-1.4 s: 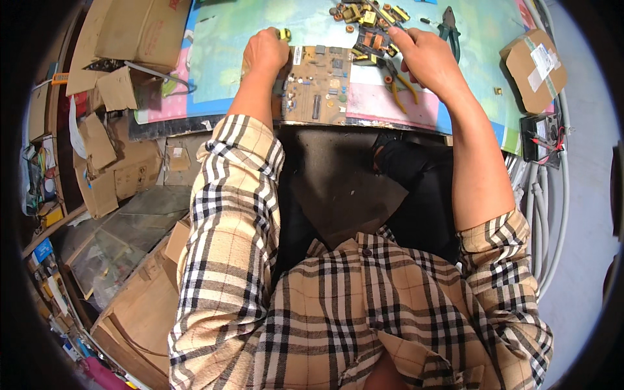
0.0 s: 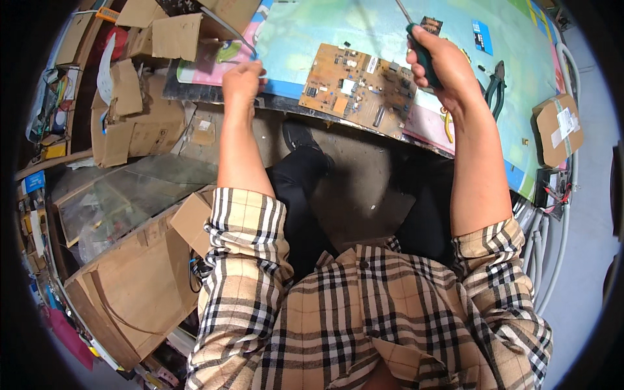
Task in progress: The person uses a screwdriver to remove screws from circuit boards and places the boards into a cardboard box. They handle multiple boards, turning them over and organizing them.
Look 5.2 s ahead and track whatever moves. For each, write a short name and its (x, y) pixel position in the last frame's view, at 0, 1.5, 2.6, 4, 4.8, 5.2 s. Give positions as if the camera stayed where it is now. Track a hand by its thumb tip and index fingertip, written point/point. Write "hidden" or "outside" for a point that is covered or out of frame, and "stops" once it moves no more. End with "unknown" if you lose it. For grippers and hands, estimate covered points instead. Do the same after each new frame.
green-handled screwdriver: (411, 27) (423, 30) (440, 26) (437, 25) (454, 25) (458, 28)
tan circuit board: (358, 89) (293, 37) outside outside stops
long dark circuit board with green underside: hidden hidden outside hidden (365, 67) (364, 77)
left hand: (262, 62)/(263, 66) (246, 40)/(255, 45) outside unknown
right hand: (413, 30)/(407, 46) (423, 37)/(419, 48) (445, 32)/(443, 43) (440, 31)/(435, 42) (453, 30)/(445, 38) (458, 33)/(451, 42)

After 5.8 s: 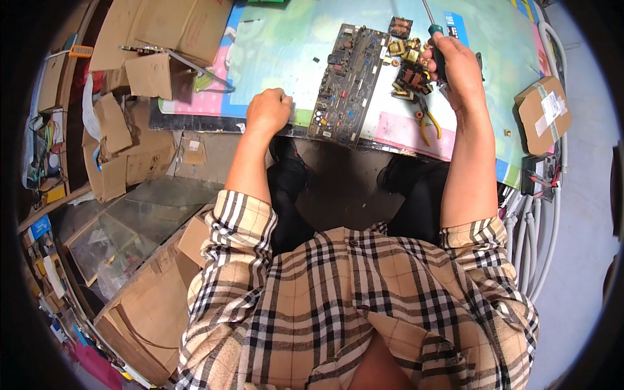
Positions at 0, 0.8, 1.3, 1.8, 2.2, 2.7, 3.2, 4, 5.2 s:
green-handled screwdriver: (435, 28) (423, 24) (424, 26) (420, 28) (411, 34) (401, 50) (397, 56) stops
long dark circuit board with green underside: (348, 85) (348, 85) (348, 85) (349, 85) (341, 74) (334, 61) (332, 64) (328, 63) (327, 65)
left hand: (291, 99)/(285, 102) (313, 117)/(307, 119) (316, 116)/(308, 119) (326, 115)/(312, 118) (312, 91)/(302, 92) (304, 98)/(291, 89) (300, 103)/(287, 91) (297, 100)/(283, 91) (298, 97)/(285, 92)
right hand: (437, 34)/(427, 42) (424, 29)/(419, 40) (425, 33)/(418, 42) (423, 34)/(416, 44) (409, 43)/(409, 54) (405, 59)/(414, 64) (400, 65)/(411, 69) stops

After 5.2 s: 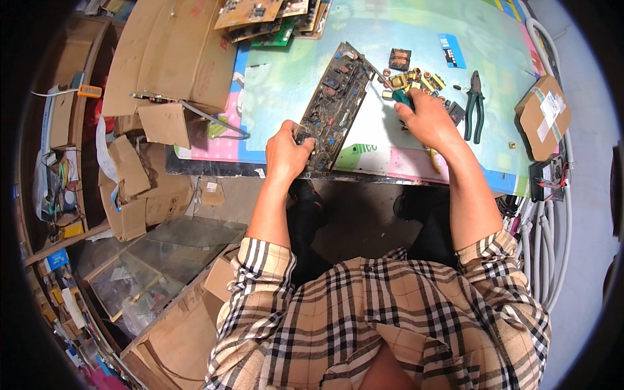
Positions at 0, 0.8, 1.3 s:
left hand: (310, 142)/(297, 137) (285, 116)/(301, 130) (304, 121)/(302, 132)

